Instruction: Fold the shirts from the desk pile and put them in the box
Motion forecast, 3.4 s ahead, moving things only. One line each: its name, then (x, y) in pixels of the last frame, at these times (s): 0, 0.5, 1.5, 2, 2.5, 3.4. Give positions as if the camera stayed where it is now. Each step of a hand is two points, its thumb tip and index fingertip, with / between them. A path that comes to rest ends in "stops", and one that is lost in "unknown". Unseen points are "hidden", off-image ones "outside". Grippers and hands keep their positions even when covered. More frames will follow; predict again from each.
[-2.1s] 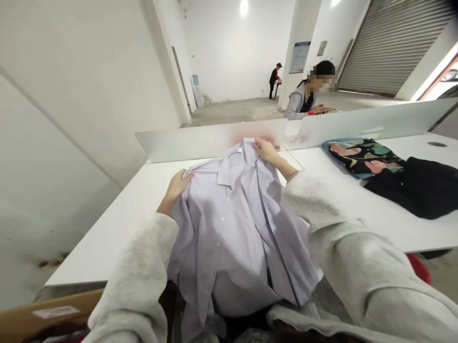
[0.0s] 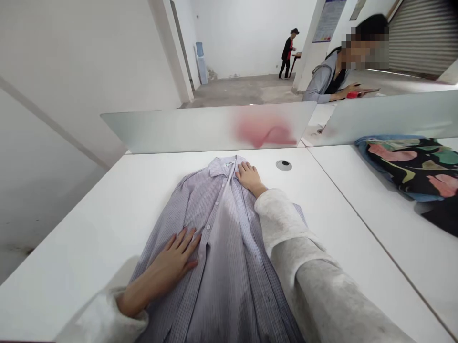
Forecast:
lavender striped button-up shirt: (218, 257) (214, 252) (231, 247) (225, 249) (222, 259) (218, 257)
left hand: (194, 258)/(200, 237) (201, 220)/(201, 206) (198, 198)/(199, 194) (150, 290)/(161, 270) (233, 336)/(243, 308) (211, 290)/(220, 274)
right hand: (237, 172)/(239, 165) (240, 169)/(241, 172) (281, 212)/(272, 205) unknown

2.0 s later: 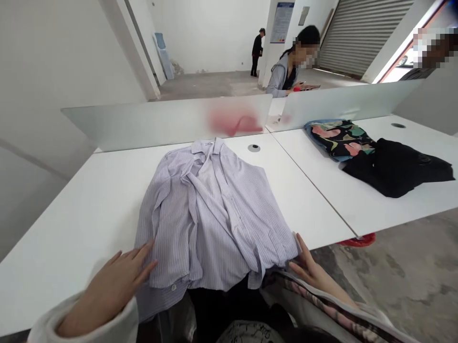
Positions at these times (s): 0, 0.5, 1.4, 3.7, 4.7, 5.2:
left hand: (152, 259)/(158, 245) (226, 261)/(231, 246) (206, 243)/(211, 232) (82, 218)/(105, 199) (158, 283)/(167, 263) (175, 252)/(178, 234)

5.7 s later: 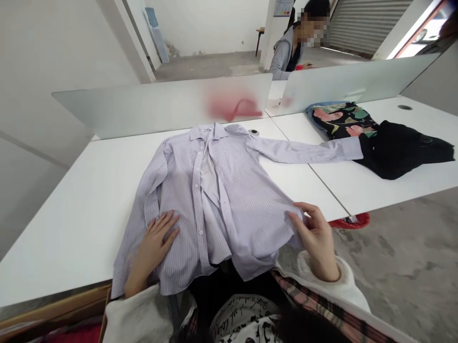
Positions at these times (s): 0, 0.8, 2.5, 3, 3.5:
left hand: (176, 231)/(177, 216) (153, 253)/(146, 246) unknown
right hand: (288, 215)/(289, 204) (289, 218)/(283, 205) (206, 177)/(199, 172) (206, 176)/(201, 170) (226, 256)/(216, 251)

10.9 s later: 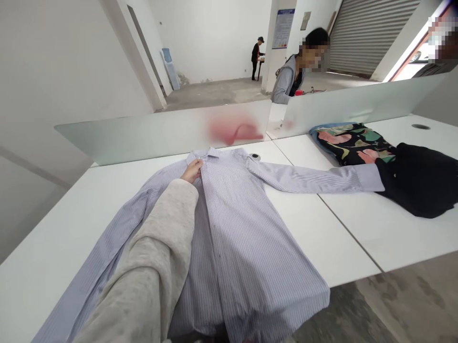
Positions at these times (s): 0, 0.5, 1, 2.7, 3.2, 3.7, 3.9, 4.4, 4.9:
lavender striped button-up shirt: (222, 240) (215, 240) (213, 239) (210, 240) (215, 240) (211, 239) (209, 242) (216, 233) (211, 239)
left hand: (205, 162)/(206, 165) (176, 193)/(175, 192) (140, 237)/(142, 223) outside unknown

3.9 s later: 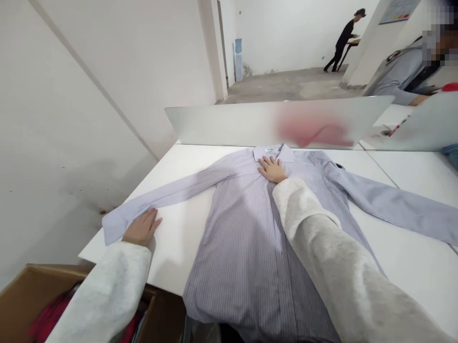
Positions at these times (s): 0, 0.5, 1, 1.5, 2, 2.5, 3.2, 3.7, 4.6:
lavender striped button-up shirt: (263, 240) (270, 234) (279, 243) (269, 234) (266, 228) (279, 242) (265, 240) (269, 241) (279, 238)
left hand: (162, 223)/(166, 216) (178, 306)/(185, 290) (290, 307)/(294, 280) (293, 307)/(296, 276) unknown
right hand: (259, 168)/(259, 159) (323, 159)/(315, 155) unknown

